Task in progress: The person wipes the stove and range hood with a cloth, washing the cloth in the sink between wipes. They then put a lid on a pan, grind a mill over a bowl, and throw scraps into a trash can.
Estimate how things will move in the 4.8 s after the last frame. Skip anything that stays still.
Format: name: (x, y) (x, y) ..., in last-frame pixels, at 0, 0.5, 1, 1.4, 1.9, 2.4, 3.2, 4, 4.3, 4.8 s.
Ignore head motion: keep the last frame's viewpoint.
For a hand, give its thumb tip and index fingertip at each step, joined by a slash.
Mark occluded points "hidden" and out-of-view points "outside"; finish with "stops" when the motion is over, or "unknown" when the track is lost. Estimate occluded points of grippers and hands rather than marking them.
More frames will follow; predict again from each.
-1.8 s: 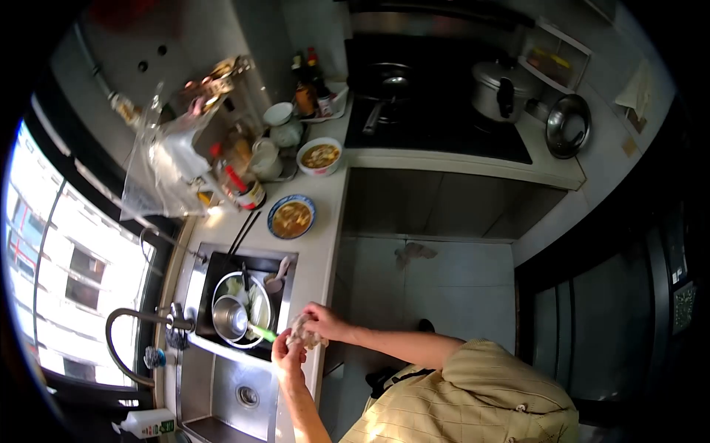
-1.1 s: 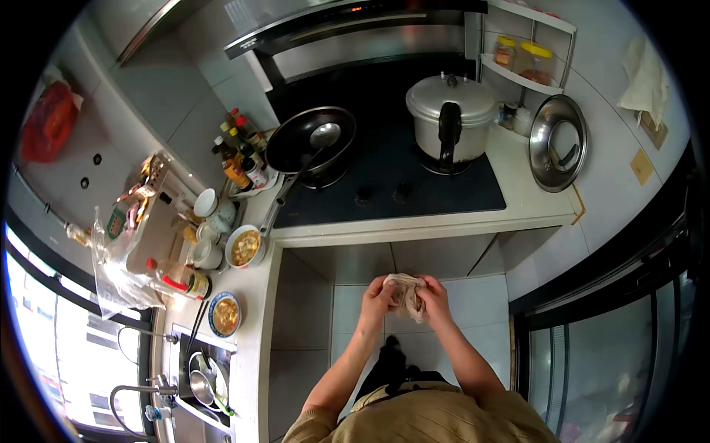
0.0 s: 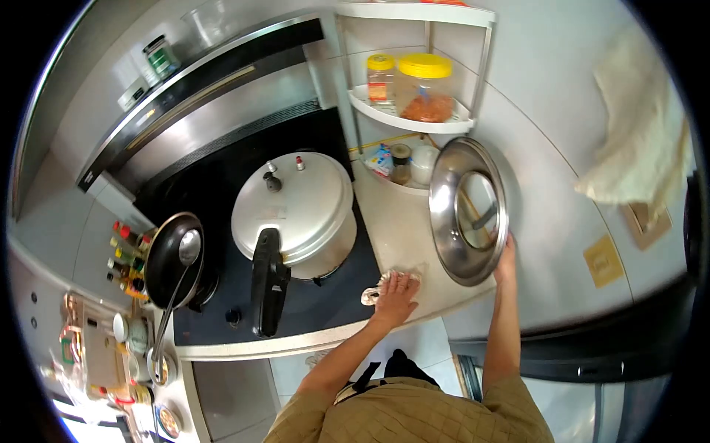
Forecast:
domed steel wok lid: (467, 210) (425, 222) (237, 247) (165, 273) (170, 264) stops
glass pepper grinder: (401, 163) hidden hidden hidden hidden hidden hidden (402, 151) (398, 157) (324, 352)
left hand: (415, 305)/(416, 281) (451, 285)/(430, 245) (193, 326)/(191, 294) (142, 318)/(139, 313) (147, 293)/(147, 292) (131, 327)/(131, 321) (179, 428)/(180, 424) (243, 401)/(243, 397) (266, 378)/(266, 375) (288, 353)/(306, 348)
right hand: (499, 235)/(497, 227) (450, 215)/(451, 215) (263, 168)/(272, 149) (126, 250)/(121, 238) (139, 251)/(136, 237) (145, 250)/(143, 236) (169, 357)/(160, 342) (397, 162)/(401, 137) (393, 163)/(393, 141) (320, 358)/(303, 339)

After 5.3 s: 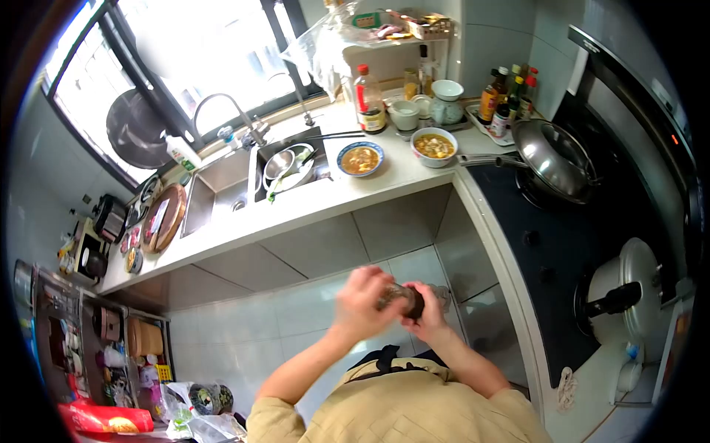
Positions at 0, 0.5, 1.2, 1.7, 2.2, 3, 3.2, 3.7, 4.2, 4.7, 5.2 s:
glass pepper grinder: (401, 300) (286, 299) (240, 229) (171, 269) (139, 297) (121, 272) (121, 271) (108, 281) (103, 287) (103, 281) (104, 280)
left hand: (393, 286)/(384, 274) (280, 298)/(268, 285) (223, 226)/(218, 215) (163, 267)/(150, 258) (131, 296)/(127, 294) (117, 277)/(122, 278) (116, 267)/(110, 262) (103, 280)/(104, 281) (99, 286)/(97, 282) (100, 282)/(101, 282) (100, 280)/(102, 280)
right hand: (420, 284)/(408, 288) (300, 282)/(295, 289) (257, 214)/(251, 225) (183, 253)/(182, 264) (145, 284)/(146, 291) (120, 262)/(120, 260) (128, 265)/(128, 273) (112, 271)/(115, 274) (109, 282)/(109, 287) (105, 272)/(107, 275) (106, 270)/(108, 271)

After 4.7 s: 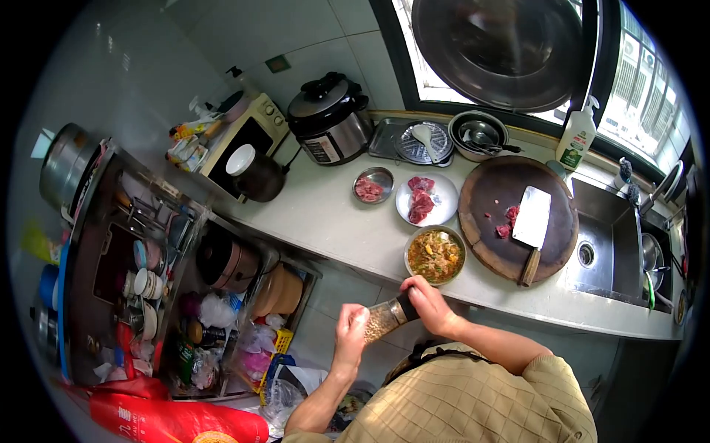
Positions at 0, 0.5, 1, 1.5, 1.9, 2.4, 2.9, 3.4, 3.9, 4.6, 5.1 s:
glass pepper grinder: (388, 316) (397, 313) (400, 308) (395, 308) (392, 310) (399, 308) (410, 313) (412, 285) (412, 272) (409, 269) (541, 301)
round translucent grinder cap: hidden hidden hidden hidden hidden hidden hidden hidden (465, 238) (492, 247) (581, 296)
left hand: (371, 313)/(366, 306) (379, 309)/(375, 303) (384, 304)/(380, 297) (373, 300)/(375, 301) (362, 300)/(376, 301) (367, 300)/(377, 297) (418, 330)/(400, 295) (420, 300)/(403, 271) (415, 292)/(403, 263) (414, 292)/(400, 262) (528, 318)/(541, 288)
right hand: (408, 296)/(400, 297) (418, 295)/(411, 288) (421, 289)/(415, 288) (418, 294)/(413, 286) (413, 308)/(411, 285) (423, 291)/(419, 281) (416, 299)/(411, 279) (435, 286)/(413, 259) (471, 246)/(458, 223) (500, 250)/(491, 230) (578, 306)/(580, 288)

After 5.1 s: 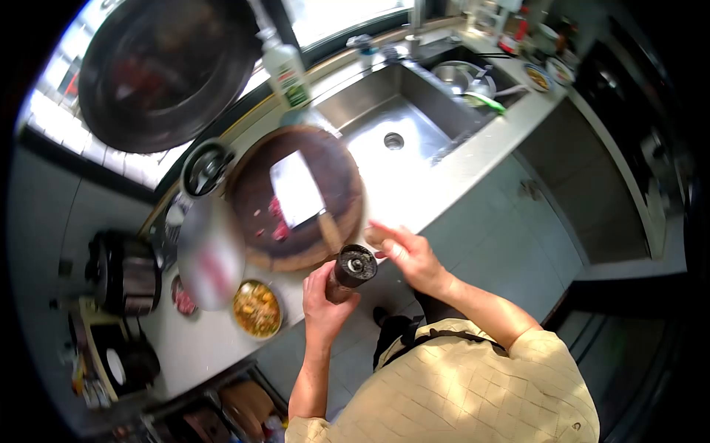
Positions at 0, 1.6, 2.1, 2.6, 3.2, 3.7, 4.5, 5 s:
glass pepper grinder: (349, 272) (551, 96) (549, 81) (552, 70) (555, 63) (556, 67) (546, 64) (550, 62)
left hand: (355, 295)/(335, 266) (561, 90)/(560, 74) (553, 72)/(550, 57) (557, 62)/(550, 54) (557, 50)/(549, 40) (561, 62)/(554, 49) (538, 52)/(535, 57) (539, 56)/(535, 60)
right hand: (382, 248)/(370, 227) (543, 97)/(539, 99) (535, 78)/(532, 82) (541, 66)/(540, 72) (545, 59)/(544, 63) (545, 62)/(544, 68) (546, 56)/(540, 58) (558, 62)/(554, 54)

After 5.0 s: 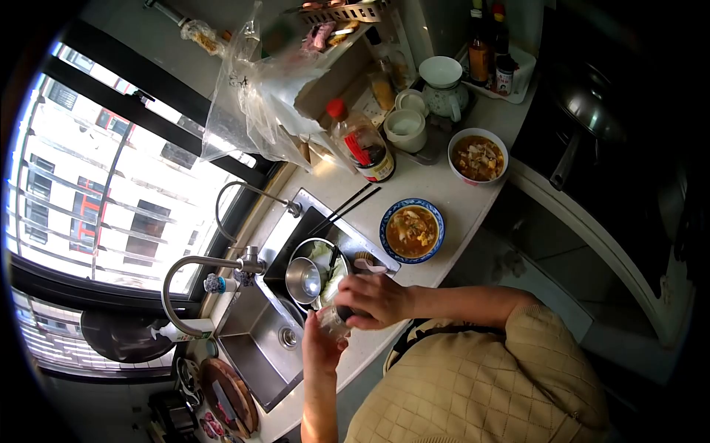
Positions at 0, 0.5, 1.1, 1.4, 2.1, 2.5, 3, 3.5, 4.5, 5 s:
glass pepper grinder: (335, 318) (334, 315) (339, 309) (361, 292) (456, 175) (466, 148) (466, 143) (459, 151) (458, 152) (393, 220)
round translucent grinder cap: hidden hidden hidden hidden (501, 147) (515, 160) (519, 165) (520, 171) (520, 187) (476, 193)
left hand: (315, 315)/(322, 307) (310, 317)/(323, 309) (365, 320)/(341, 296) (379, 302)/(359, 274) (460, 197)/(447, 166) (468, 170)/(457, 140) (466, 163)/(457, 135) (464, 174)/(452, 146) (455, 173)/(448, 145) (388, 239)/(381, 214)
right hand: (349, 314)/(343, 295) (348, 300)/(343, 287) (336, 311)/(319, 290) (375, 291)/(346, 264) (508, 158)/(497, 135) (522, 167)/(514, 149) (525, 169)/(517, 154) (527, 176)/(517, 159) (526, 190)/(518, 174) (487, 190)/(474, 182)

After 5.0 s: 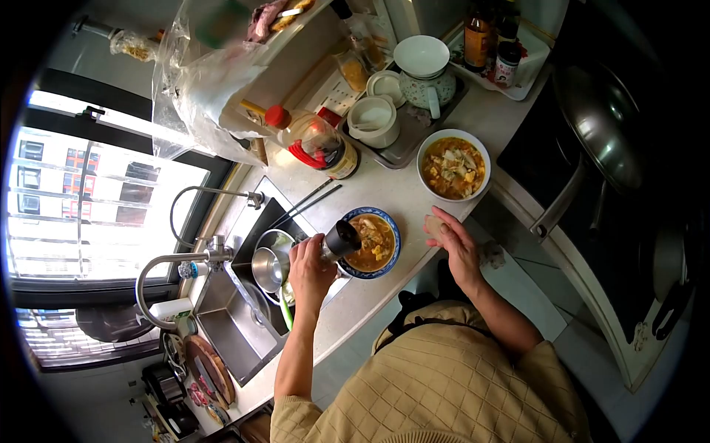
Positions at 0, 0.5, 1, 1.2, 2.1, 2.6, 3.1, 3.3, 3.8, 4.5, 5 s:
glass pepper grinder: (337, 243) (333, 254) (416, 180) (414, 174) (494, 343) (607, 374) hidden hidden hidden hidden hidden
round translucent grinder cap: (435, 226) (430, 235) (485, 227) (493, 225) (514, 343) (615, 369) hidden hidden hidden hidden hidden
left hand: (331, 262)/(323, 237) (333, 275)/(322, 249) (395, 196)/(400, 168) (396, 192)/(402, 165) (496, 349)/(492, 327) (588, 386)/(603, 361) unknown
right hand: (447, 226)/(436, 209) (441, 232)/(430, 216) (496, 229)/(487, 212) (500, 227)/(490, 212) (507, 346)/(518, 330) (603, 397)/(629, 370) unknown

